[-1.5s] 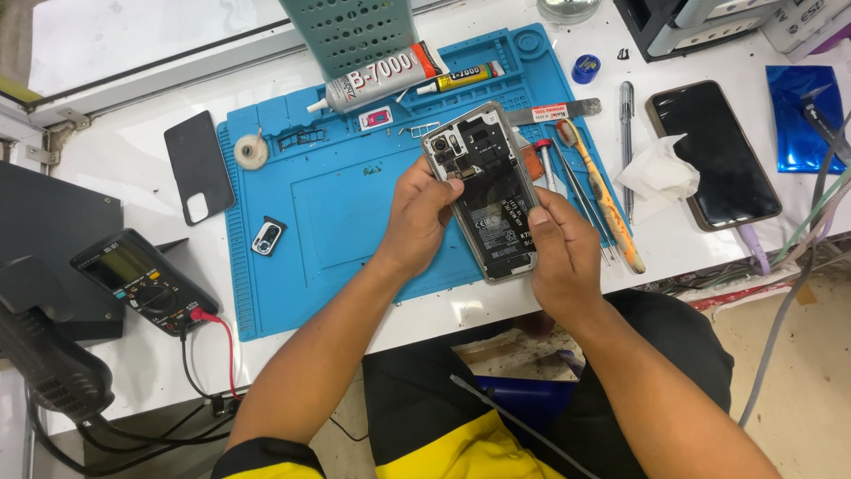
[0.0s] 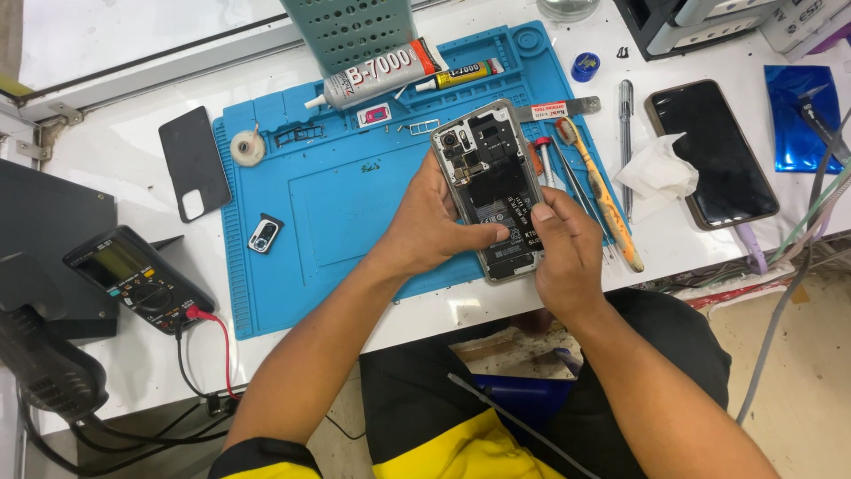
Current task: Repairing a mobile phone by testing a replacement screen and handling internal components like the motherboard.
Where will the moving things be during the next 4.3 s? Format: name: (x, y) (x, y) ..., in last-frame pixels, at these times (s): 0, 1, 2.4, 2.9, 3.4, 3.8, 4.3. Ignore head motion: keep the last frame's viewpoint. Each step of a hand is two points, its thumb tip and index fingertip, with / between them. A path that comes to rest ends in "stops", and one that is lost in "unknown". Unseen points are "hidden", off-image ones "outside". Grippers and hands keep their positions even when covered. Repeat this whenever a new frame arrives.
left hand: (507, 230)/(486, 149) (458, 177)/(479, 153) (461, 180)/(485, 135) stops

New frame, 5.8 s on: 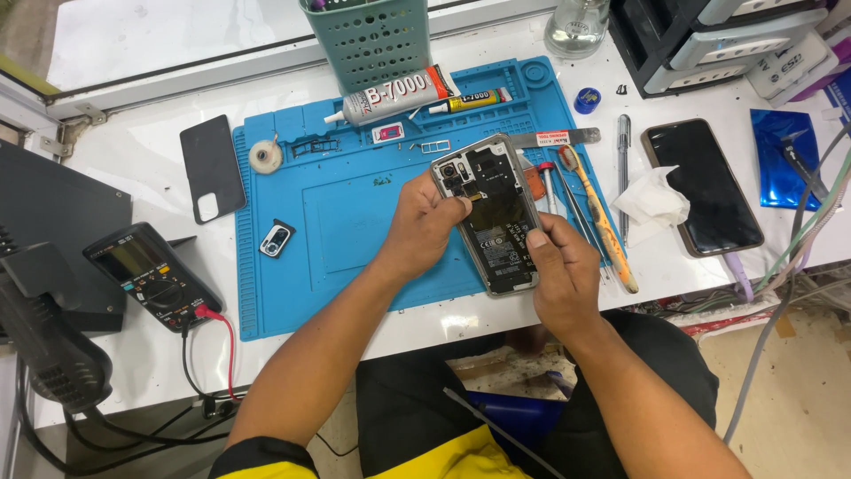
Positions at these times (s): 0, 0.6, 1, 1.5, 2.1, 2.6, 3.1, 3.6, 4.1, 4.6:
opened smartphone with exposed battery: (491, 216) (493, 216) (491, 207) (492, 203) (454, 254) (447, 247) stops
left hand: (468, 198)/(493, 182) (470, 199)/(494, 176) (467, 186)/(487, 168) (470, 189)/(482, 178) (447, 318)/(449, 208) (425, 283)/(430, 215) (425, 283)/(424, 216) (430, 284)/(421, 211) stops
right hand: (542, 234)/(516, 224) (539, 230)/(515, 220) (509, 240)/(526, 202) (487, 264)/(541, 182) (492, 295)/(465, 219) (485, 281)/(475, 227) (570, 240)/(571, 206) (584, 231)/(577, 210) (572, 228)/(571, 209) (553, 235)/(550, 216)

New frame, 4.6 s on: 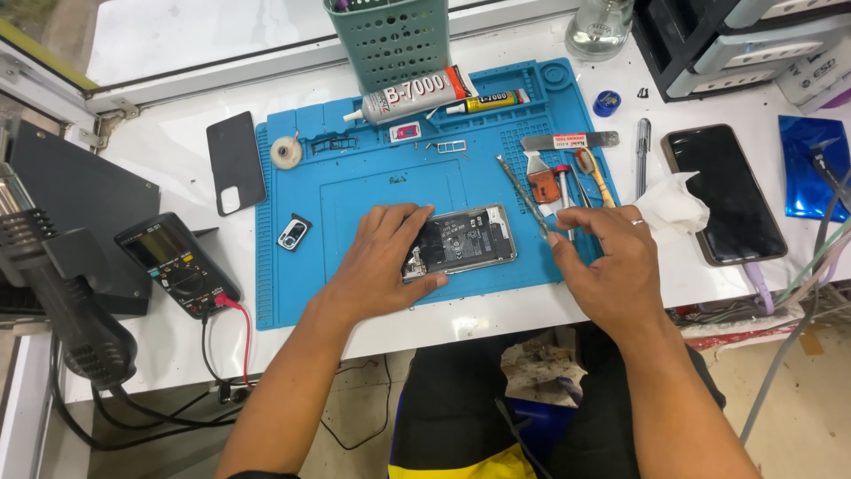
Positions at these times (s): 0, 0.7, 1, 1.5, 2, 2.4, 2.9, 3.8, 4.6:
precision screwdriver with red cap: (565, 194) (563, 189) (564, 152) (451, 143) (438, 146) (436, 150) (460, 147) (495, 171) (508, 176)
left hand: (442, 281)/(433, 211) (380, 168)/(387, 138) (342, 139)/(349, 123) (352, 147)/(354, 131) (352, 147)/(358, 134) (354, 147)/(360, 134) (392, 169)/(402, 158) (429, 190)/(436, 179) (431, 194)/(438, 191)
right hand: (563, 236)/(561, 217) (573, 204)/(584, 215) (570, 167)/(567, 185) (446, 143)/(489, 83) (441, 150)/(464, 120) (442, 148)/(463, 120) (461, 149)/(486, 113) (496, 177)/(529, 137) (510, 181)/(544, 144)

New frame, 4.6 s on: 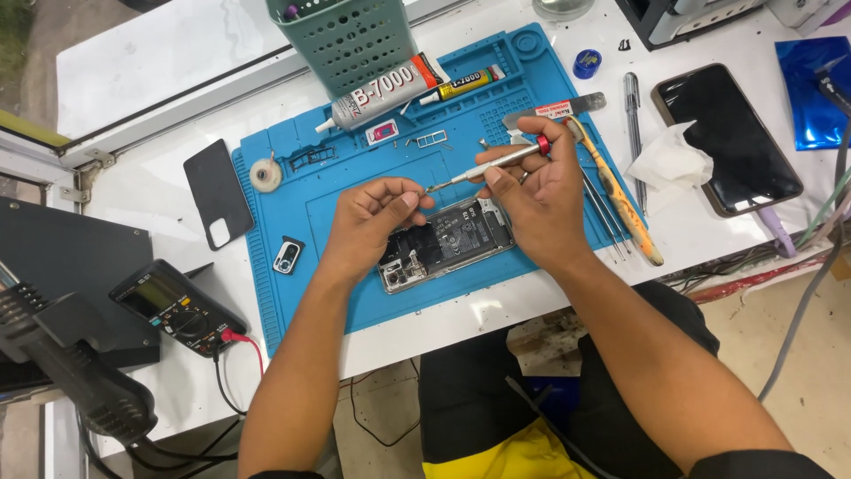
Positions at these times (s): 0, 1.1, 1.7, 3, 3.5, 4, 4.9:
precision screwdriver with red cap: (489, 165) (510, 174) (510, 165) (491, 170) (490, 174) (479, 183) (407, 224)
left hand: (415, 195)/(422, 191) (403, 189)/(409, 184) (408, 194)/(412, 187) (427, 203)/(434, 202) (429, 204)/(436, 202) (402, 196)/(420, 189) (379, 247)/(379, 231)
right hand: (493, 170)/(522, 125) (514, 171)/(532, 131) (512, 164)/(533, 125) (496, 173)/(520, 115) (495, 182)/(521, 118) (485, 188)/(508, 125) (414, 233)/(404, 180)

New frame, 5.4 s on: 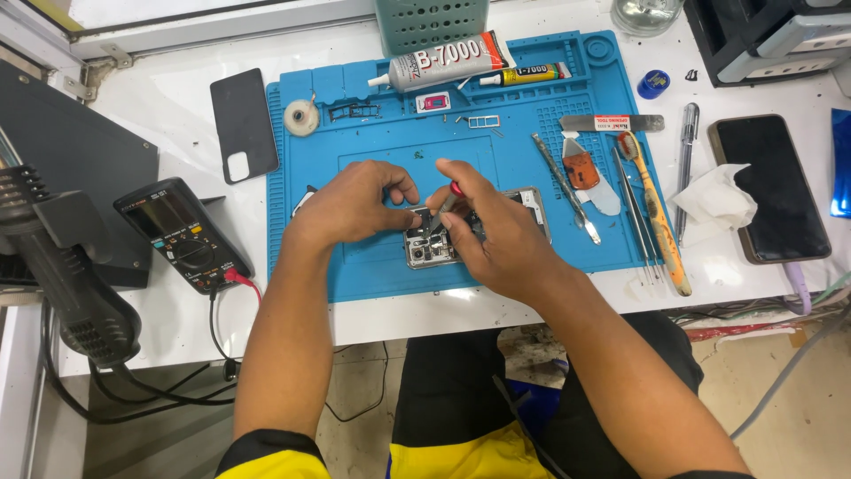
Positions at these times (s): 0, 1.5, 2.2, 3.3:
left hand: (411, 217)/(415, 201) (421, 269)/(436, 200) (427, 271)/(440, 189) (423, 273)/(440, 204)
right hand: (450, 218)/(443, 163) (440, 209)/(416, 171) (444, 210)/(421, 172) (437, 218)/(432, 167)

